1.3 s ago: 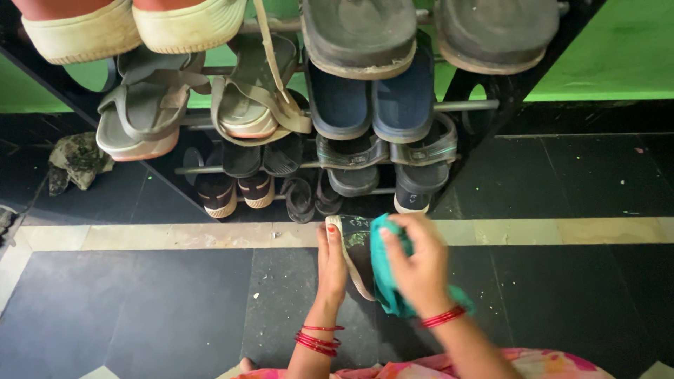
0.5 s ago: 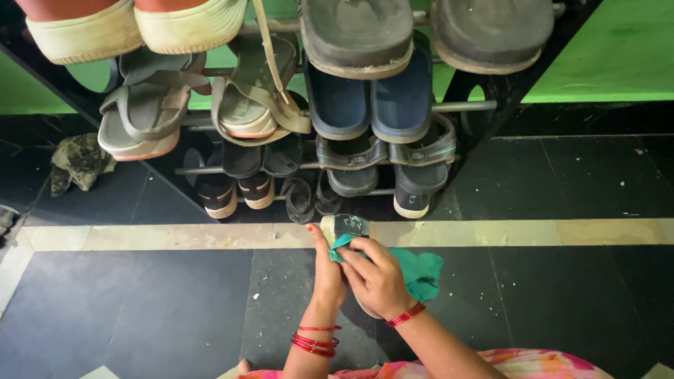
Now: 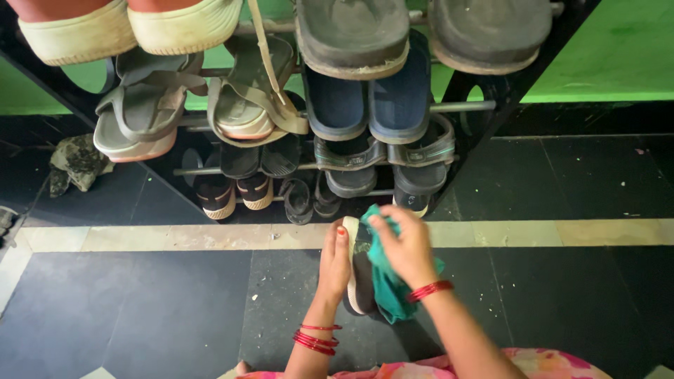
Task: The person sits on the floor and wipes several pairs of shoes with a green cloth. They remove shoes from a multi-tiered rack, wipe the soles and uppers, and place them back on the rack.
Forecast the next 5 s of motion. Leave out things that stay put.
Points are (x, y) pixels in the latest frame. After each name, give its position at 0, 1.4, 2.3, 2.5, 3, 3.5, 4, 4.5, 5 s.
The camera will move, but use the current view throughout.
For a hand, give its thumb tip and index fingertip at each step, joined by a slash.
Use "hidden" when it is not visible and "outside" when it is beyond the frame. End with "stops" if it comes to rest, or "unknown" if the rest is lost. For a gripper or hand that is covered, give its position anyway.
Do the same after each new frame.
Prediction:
grey slip-on shoe with white sole: (359, 265) (347, 243) (350, 243) (352, 249) (366, 234) (389, 246) (403, 233) (395, 242) (363, 224)
teal green cloth: (392, 276) (422, 270) (392, 287) (400, 276) (413, 288) (432, 296) (432, 279) (427, 283) (435, 282)
left hand: (340, 231)/(346, 221) (339, 222)/(346, 215) (341, 221)/(329, 205) (345, 228)/(330, 208) (283, 223)/(326, 214) (281, 220)/(291, 212) (301, 217)/(302, 210) (385, 284)/(371, 222) (336, 240)/(362, 221)
right hand: (373, 218)/(378, 214) (358, 239)/(359, 230) (383, 262)/(388, 247) (402, 246)/(415, 231) (400, 273)/(394, 213) (423, 234)/(420, 233) (433, 223)/(426, 221) (414, 224)/(402, 224) (430, 234)/(440, 228)

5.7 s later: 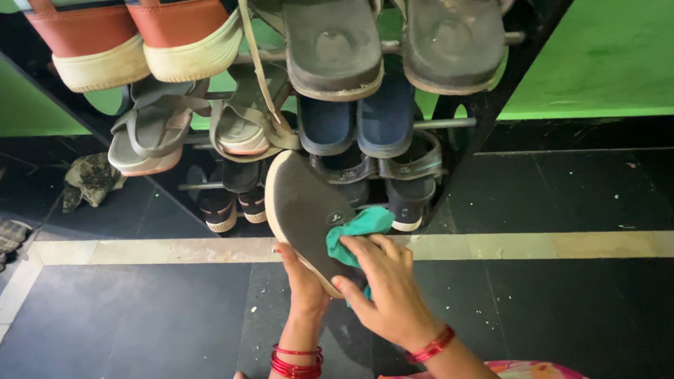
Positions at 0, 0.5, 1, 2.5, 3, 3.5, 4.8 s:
grey slip-on shoe with white sole: (311, 221) (347, 235) (343, 233) (308, 244) (314, 245) (325, 254) (337, 260)
teal green cloth: (358, 234) (376, 292) (394, 303) (390, 257) (444, 231) (378, 288) (386, 296)
left hand: (275, 247)/(316, 221) (321, 273)/(336, 228) (323, 254)/(332, 224) (261, 244)/(268, 205) (261, 246)/(274, 205) (275, 256)/(318, 213) (342, 248)/(336, 223)
right hand: (333, 285)/(343, 243) (369, 270)/(362, 260) (374, 274)/(354, 240) (408, 266)/(418, 236) (474, 216)/(460, 199) (429, 242)/(382, 255) (342, 323)/(342, 297)

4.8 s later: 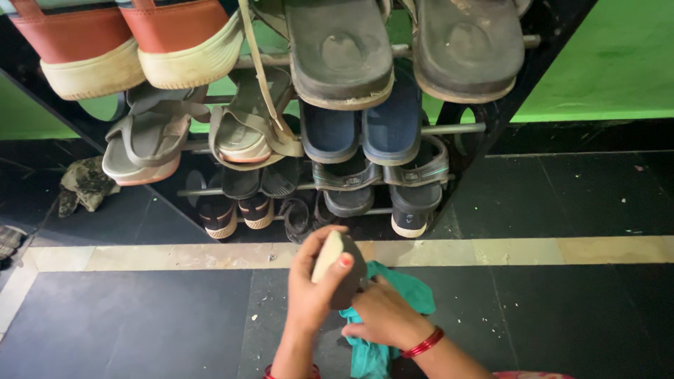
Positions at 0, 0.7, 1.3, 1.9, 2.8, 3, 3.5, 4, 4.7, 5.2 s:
grey slip-on shoe with white sole: (342, 268) (374, 237) (362, 283) (370, 250) (374, 223) (371, 223) (371, 221) (370, 229) (360, 248) (363, 251)
teal green cloth: (392, 305) (382, 335) (391, 324) (393, 322) (393, 322) (393, 322) (392, 283) (381, 271) (377, 325) (367, 312)
left hand: (349, 258)/(342, 232) (356, 270)/(348, 233) (339, 263)/(333, 271) (348, 249)/(359, 249) (377, 263)/(362, 243) (377, 264)/(363, 242) (368, 258)/(355, 241) (334, 239)/(333, 234) (327, 236)/(313, 227) (286, 163)/(266, 142)
right hand: (347, 333)/(347, 306) (342, 304)/(340, 284) (404, 303)/(415, 279) (368, 288)/(374, 266) (385, 252)/(387, 243) (379, 254)/(382, 240) (387, 257)/(397, 249) (379, 250)/(380, 245) (367, 286)/(366, 269) (365, 268)/(368, 255)

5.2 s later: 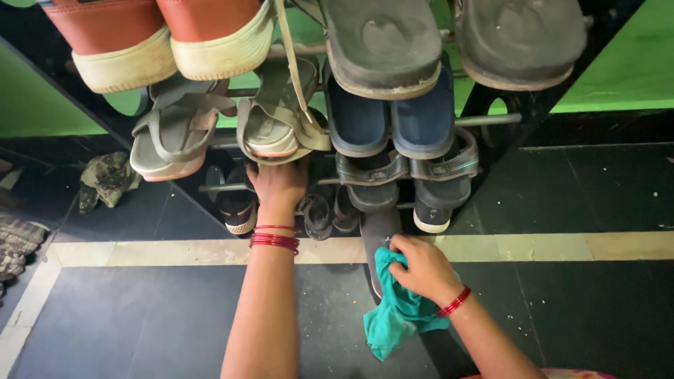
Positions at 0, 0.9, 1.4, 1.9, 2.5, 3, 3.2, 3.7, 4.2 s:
teal green cloth: (398, 307) (439, 252) (439, 249) (471, 274) (461, 298) (456, 299) stops
black flip-flop: (251, 174) (228, 173) stops
black flip-flop: (292, 166) (267, 178) stops
dark slide sandal with logo strap: (372, 178) (379, 175) (358, 176) (343, 178) stops
dark slide sandal with logo strap: (443, 174) (443, 174) (426, 177) (413, 177) stops
left hand: (307, 155)/(285, 134) (411, 204)/(367, 152) (389, 200)/(366, 168) (315, 194)/(297, 192) (316, 233)/(307, 227) (303, 223)/(286, 221) (289, 210)/(258, 201) (277, 210)/(250, 199) (279, 213)/(242, 201)
right hand: (391, 262)/(394, 248) (463, 192)/(491, 179) (443, 194)/(449, 175) (455, 219)/(470, 225) (395, 259)/(416, 249) (394, 260)/(415, 260) (393, 261)/(412, 252) (395, 261)/(408, 261) (393, 262)/(413, 262)

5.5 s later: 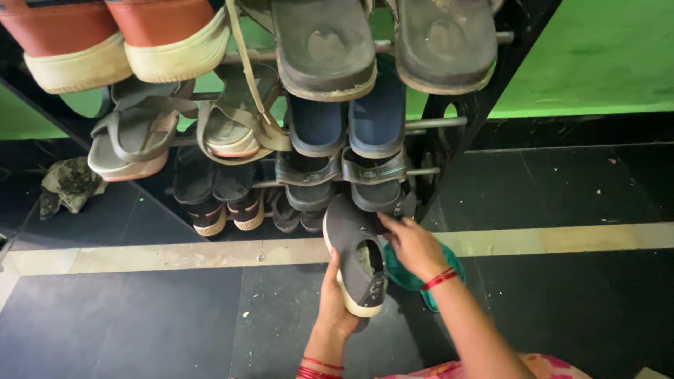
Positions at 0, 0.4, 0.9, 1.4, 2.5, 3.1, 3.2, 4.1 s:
grey slip-on shoe with white sole: (355, 256) (356, 254) (351, 246) (380, 280) (332, 295) (358, 268) (337, 274) (328, 272)
teal green cloth: (416, 274) (414, 268) (374, 274) (406, 311) (378, 261) (361, 238) (365, 237) (378, 251)
left hand: (334, 251)/(363, 248) (333, 249)/(361, 244) (329, 248)/(362, 245) (392, 288)/(377, 245) (346, 263)/(363, 264) (342, 256)/(361, 247) (341, 255)/(361, 252) (358, 258)/(374, 273)
right hand: (387, 234)/(383, 214) (391, 228)/(391, 212) (353, 308)/(357, 252) (374, 269)/(381, 268) (353, 274)/(356, 257) (372, 243)/(375, 223) (370, 245)/(372, 229) (370, 259)/(373, 242)

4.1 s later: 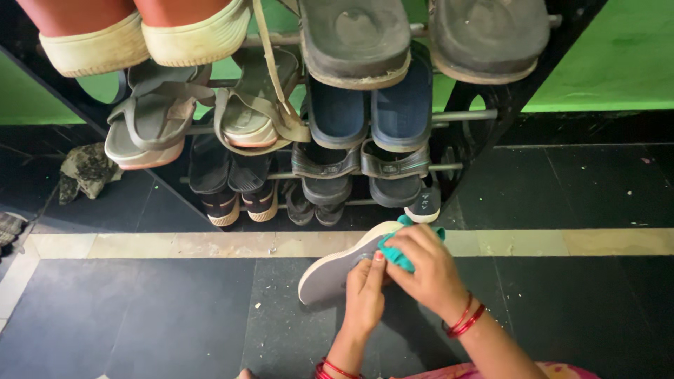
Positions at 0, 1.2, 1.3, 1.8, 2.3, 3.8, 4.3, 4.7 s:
grey slip-on shoe with white sole: (342, 265) (355, 253) (354, 253) (353, 251) (352, 250) (367, 244) stops
teal green cloth: (400, 247) (411, 263) (406, 261) (412, 263) (411, 266) (422, 263) (416, 271) (416, 272)
left hand: (378, 254)/(394, 269) (385, 253)/(385, 245) (384, 253)/(384, 246) (384, 253)/(385, 248) (387, 255)/(388, 249) (374, 254)/(372, 238) (388, 254)/(385, 242) (389, 254)/(386, 244)
right hand: (392, 256)/(395, 239) (402, 236)/(408, 222) (400, 242)/(406, 228) (403, 240)/(409, 229) (403, 243)/(411, 230) (450, 221)/(450, 223) (408, 235)/(417, 220) (409, 237)/(419, 221)

